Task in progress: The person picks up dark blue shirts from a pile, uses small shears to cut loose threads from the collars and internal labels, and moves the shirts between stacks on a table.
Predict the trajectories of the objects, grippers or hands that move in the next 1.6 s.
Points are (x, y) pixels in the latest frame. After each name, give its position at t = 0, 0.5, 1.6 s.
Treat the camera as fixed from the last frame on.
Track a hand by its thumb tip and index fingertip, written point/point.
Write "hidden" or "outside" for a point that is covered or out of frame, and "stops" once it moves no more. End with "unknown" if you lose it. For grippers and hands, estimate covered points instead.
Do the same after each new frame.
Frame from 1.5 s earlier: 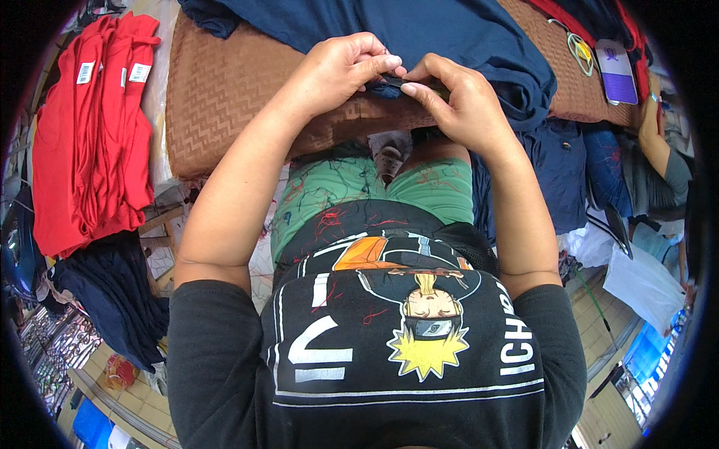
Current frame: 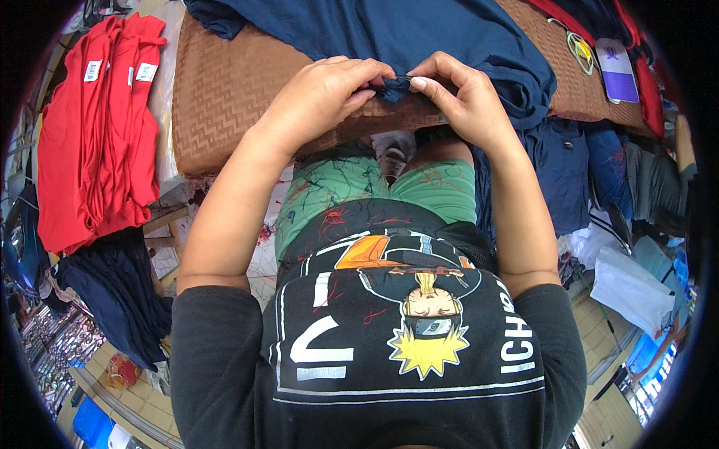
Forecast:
small thread shears: (418, 79) (421, 77) (403, 62)
left hand: (376, 95)/(389, 74) (379, 88)/(382, 79) (356, 103)/(346, 94)
right hand: (414, 82)/(416, 76) (413, 82)/(415, 77) (399, 67)/(404, 57)

